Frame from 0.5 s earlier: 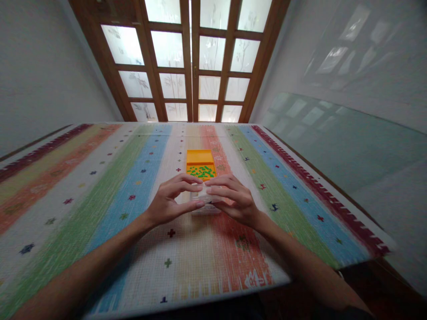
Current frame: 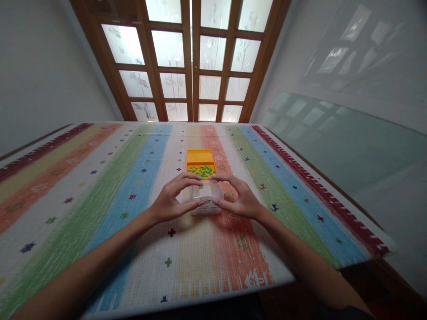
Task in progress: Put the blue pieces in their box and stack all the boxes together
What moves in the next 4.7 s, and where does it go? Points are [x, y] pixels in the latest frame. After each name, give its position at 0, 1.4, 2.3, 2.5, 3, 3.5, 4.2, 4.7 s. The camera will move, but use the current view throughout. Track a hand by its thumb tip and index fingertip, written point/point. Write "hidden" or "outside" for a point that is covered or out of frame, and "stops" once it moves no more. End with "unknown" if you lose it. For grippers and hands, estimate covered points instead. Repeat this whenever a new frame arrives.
left hand: [202, 202]/[204, 187] [200, 201]/[204, 183] [183, 172]/[181, 160] [190, 182]/[182, 160] [194, 183]/[187, 156] [198, 180]/[187, 155] [196, 176]/[183, 152] [196, 180]/[190, 160]
right hand: [214, 200]/[211, 179] [214, 201]/[210, 179] [232, 166]/[222, 167] [226, 161]/[222, 163] [215, 159]/[215, 159] [212, 151]/[210, 153] [215, 152]/[213, 149] [210, 167]/[215, 156]

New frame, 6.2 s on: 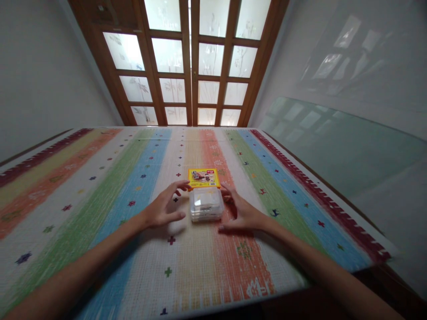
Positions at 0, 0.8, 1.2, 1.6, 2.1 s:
stack of clear plastic boxes: [206, 204] [206, 197] [205, 174] [203, 170] [204, 170]
left hand: [185, 214]/[190, 183] [197, 216]/[198, 178] [197, 190]/[195, 161] [198, 185]/[194, 159] [197, 184]/[194, 159]
right hand: [221, 232]/[219, 184] [217, 217]/[214, 178] [213, 191]/[212, 159] [211, 186]/[210, 156] [212, 192]/[210, 156]

